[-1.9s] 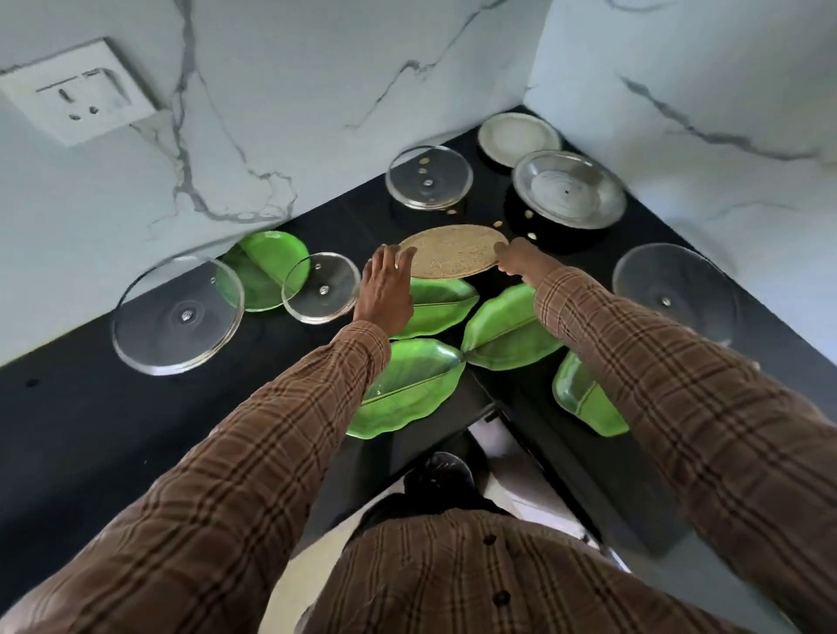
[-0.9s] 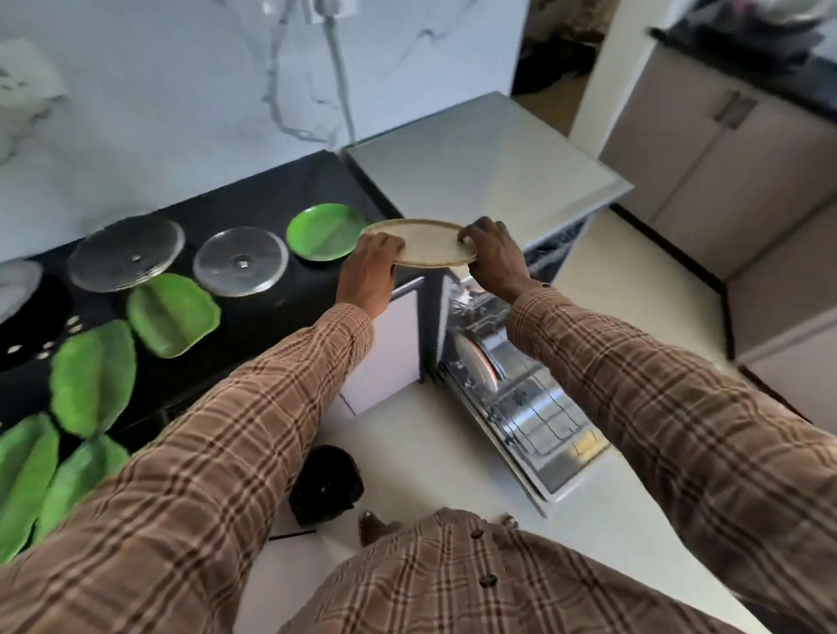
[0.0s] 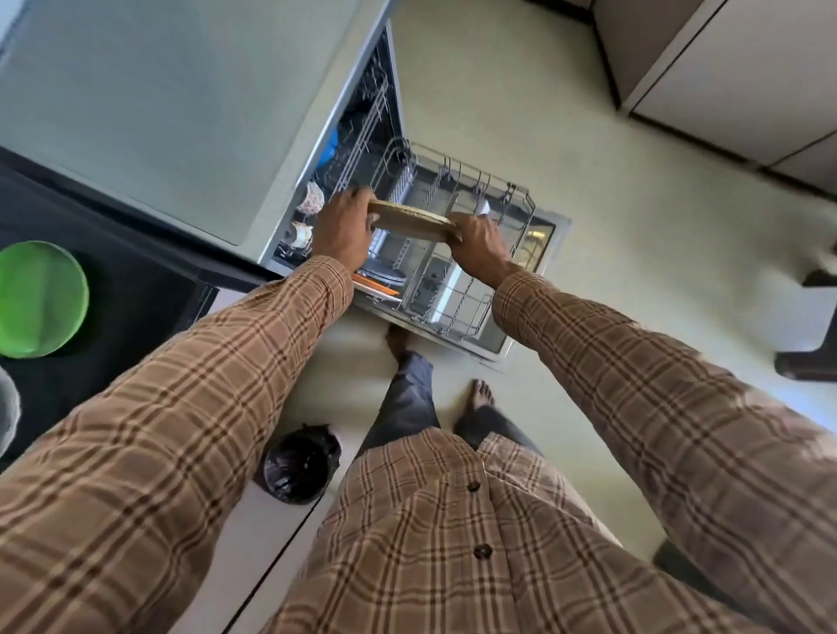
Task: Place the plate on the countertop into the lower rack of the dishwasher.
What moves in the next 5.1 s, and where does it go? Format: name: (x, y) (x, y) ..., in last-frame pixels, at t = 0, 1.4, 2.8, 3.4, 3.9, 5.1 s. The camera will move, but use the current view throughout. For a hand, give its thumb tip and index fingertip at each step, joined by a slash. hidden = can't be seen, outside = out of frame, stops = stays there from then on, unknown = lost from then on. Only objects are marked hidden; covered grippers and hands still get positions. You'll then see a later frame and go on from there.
speckled beige plate: (412, 221) (376, 245) hidden (373, 261) stops
left hand: (368, 214)/(368, 203) (346, 260)/(350, 228) (387, 263)/(365, 221) (108, 526)/outside outside outside
right hand: (460, 233)/(451, 232) (400, 250)/(401, 260) (406, 235)/(388, 214) (129, 404)/(24, 413) outside outside

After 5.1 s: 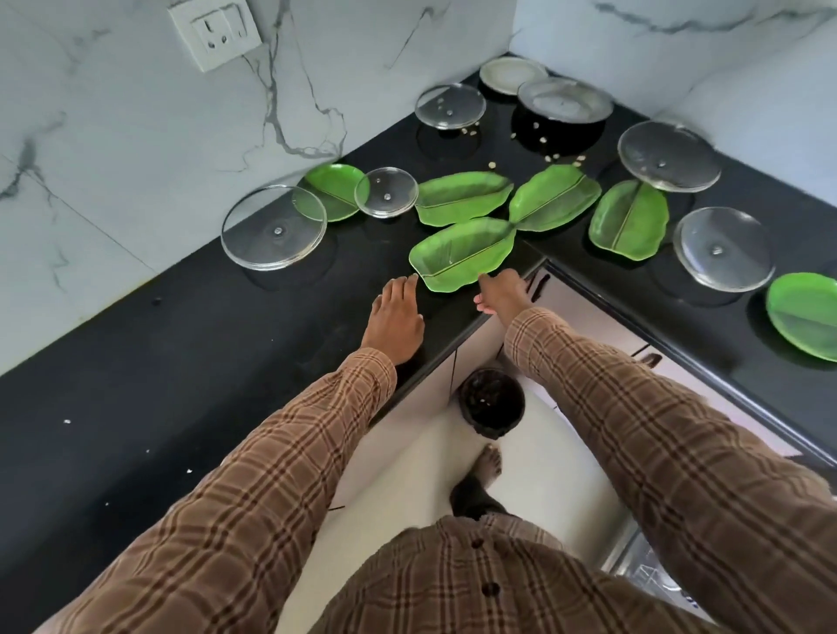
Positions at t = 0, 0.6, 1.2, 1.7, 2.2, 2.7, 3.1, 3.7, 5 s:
green leaf-shaped plate: (462, 254) (463, 261) (621, 431) (714, 628) outside (783, 630) (766, 601) (748, 597) (757, 592)
left hand: (416, 316)/(411, 278) (415, 288)/(417, 255) (581, 399)/(612, 386) (692, 583)/(744, 579) (776, 622)/(811, 606) (790, 604)/(786, 578) (776, 577)/(757, 557) (750, 574)/(734, 560) (770, 573)/(746, 557)
right hand: (483, 278)/(485, 292) (487, 287)/(484, 290) (650, 473)/(650, 460) outside outside outside (758, 622)/(753, 618) outside/(743, 625) (747, 632)/(745, 615)

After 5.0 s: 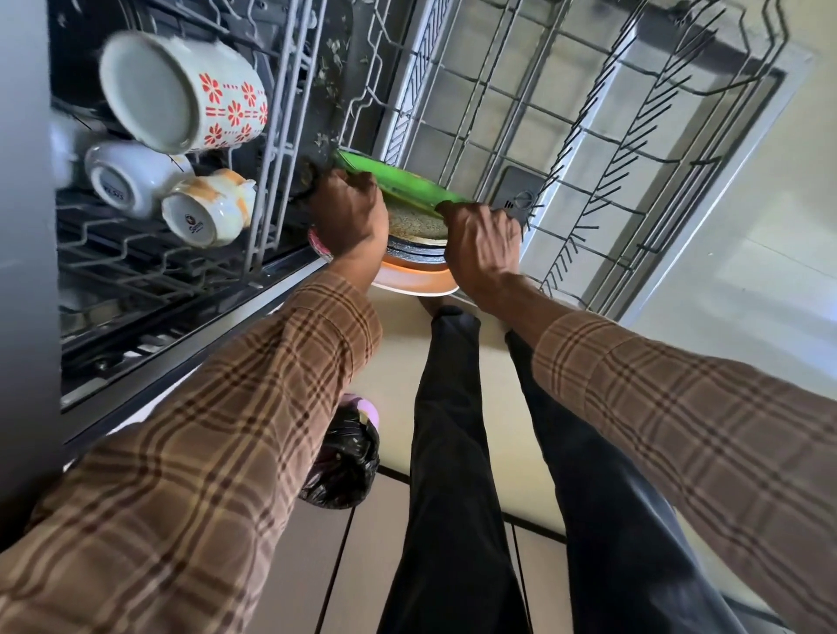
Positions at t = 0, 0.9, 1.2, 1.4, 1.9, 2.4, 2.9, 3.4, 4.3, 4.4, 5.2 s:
green leaf-shaped plate: (403, 183) (400, 170) (403, 163) (416, 154) (414, 166) (413, 160) (397, 172) (404, 183) (416, 180) stops
left hand: (362, 168)/(358, 185) (376, 155)/(367, 174) (361, 171)/(356, 153) (350, 186)/(336, 151) (373, 185)/(376, 132) (361, 172)/(368, 118) (344, 168)/(350, 129) (353, 184)/(362, 150) (354, 183)/(368, 144) (355, 182)/(370, 144) (359, 195)/(357, 142)
right hand: (472, 220)/(447, 207) (474, 204)/(447, 187) (471, 179)/(465, 164) (480, 166)/(465, 157) (472, 176)/(456, 166) (494, 174)/(467, 166) (478, 193)/(457, 181) (476, 200)/(461, 187) (463, 189)/(465, 177) (462, 187)/(463, 177) (467, 202)/(465, 181)

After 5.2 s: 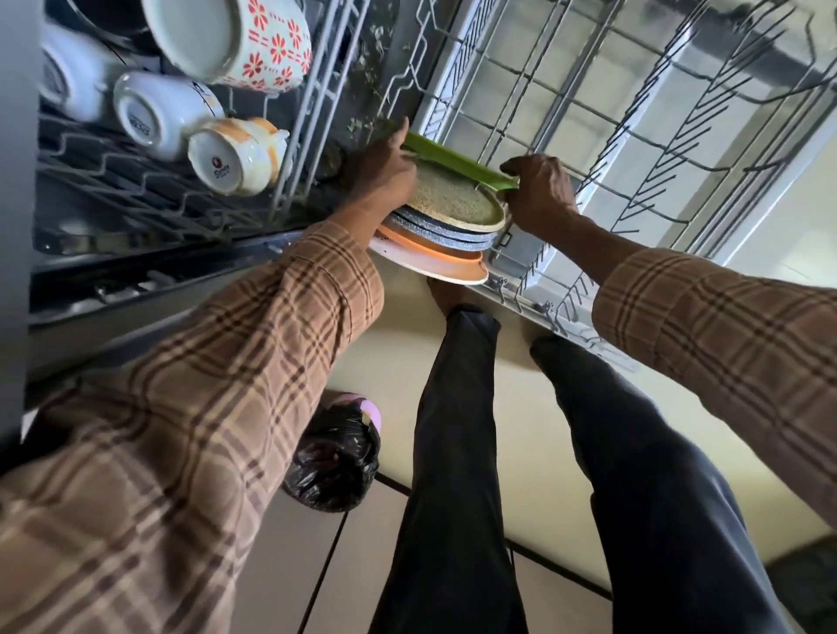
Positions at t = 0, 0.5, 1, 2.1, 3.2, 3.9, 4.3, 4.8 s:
green leaf-shaped plate: (455, 161) (469, 170) stops
left hand: (392, 171)/(397, 116) (511, 303)/(463, 190) unknown
right hand: (504, 188)/(504, 167) (641, 252)/(581, 191) unknown

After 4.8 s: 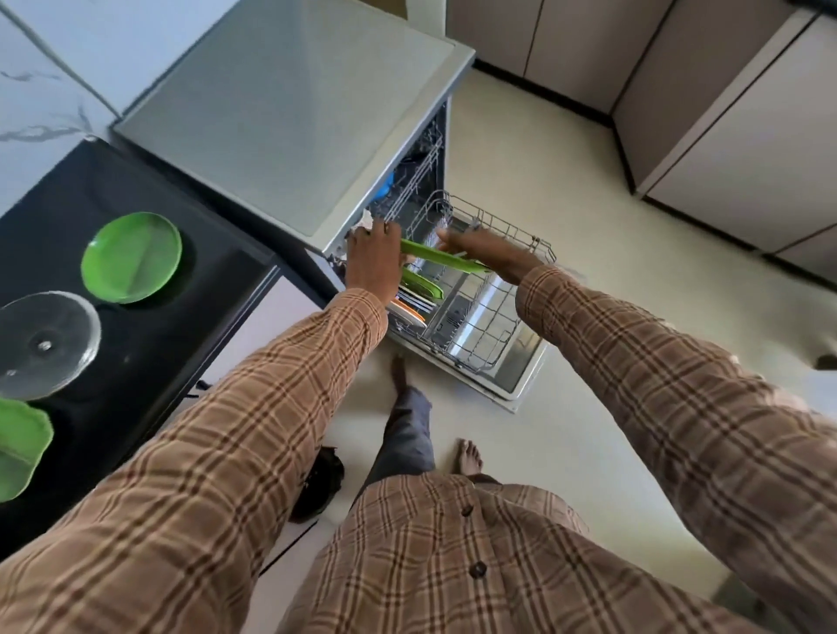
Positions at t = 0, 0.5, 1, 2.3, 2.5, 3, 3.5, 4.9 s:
green leaf-shaped plate: (437, 256) (429, 242) (429, 256) (416, 264) (416, 264) (418, 265) (416, 277) (416, 277)
left hand: (406, 256)/(391, 240) (407, 247)/(409, 222) (401, 261)/(411, 243) (395, 267)/(400, 256) (397, 268)/(403, 258) (396, 266)/(402, 256) (423, 276)/(426, 258) (26, 564)/outside
right hand: (440, 234)/(439, 259) (453, 251)/(447, 254) (457, 268)/(449, 268) (437, 276)/(431, 278) (432, 277)/(427, 277) (430, 278)/(432, 280) (458, 288)/(458, 291) (41, 472)/outside

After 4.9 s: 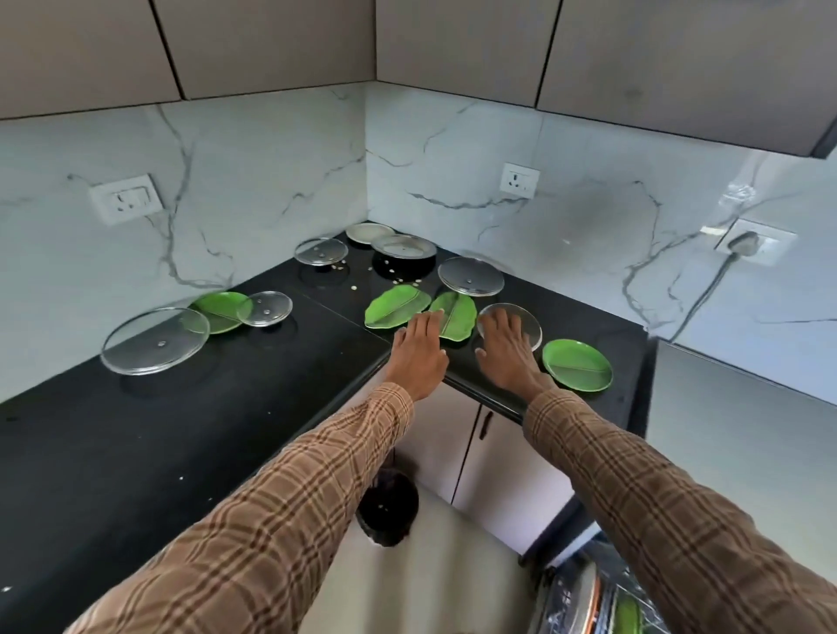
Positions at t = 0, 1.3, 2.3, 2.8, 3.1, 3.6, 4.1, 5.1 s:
green leaf-shaped plate: (396, 306) (396, 285) (404, 240) (564, 390) (659, 527) outside outside outside
left hand: (441, 354)/(436, 315) (359, 311)/(350, 291) (411, 283)/(406, 256) (554, 395)/(562, 378) (640, 503)/(663, 504) (720, 613)/(756, 619) outside (646, 615)/(662, 626)
right hand: (480, 352)/(483, 322) (409, 323)/(395, 312) (423, 269)/(419, 252) (580, 400)/(575, 384) (688, 571)/(690, 566) outside outside outside

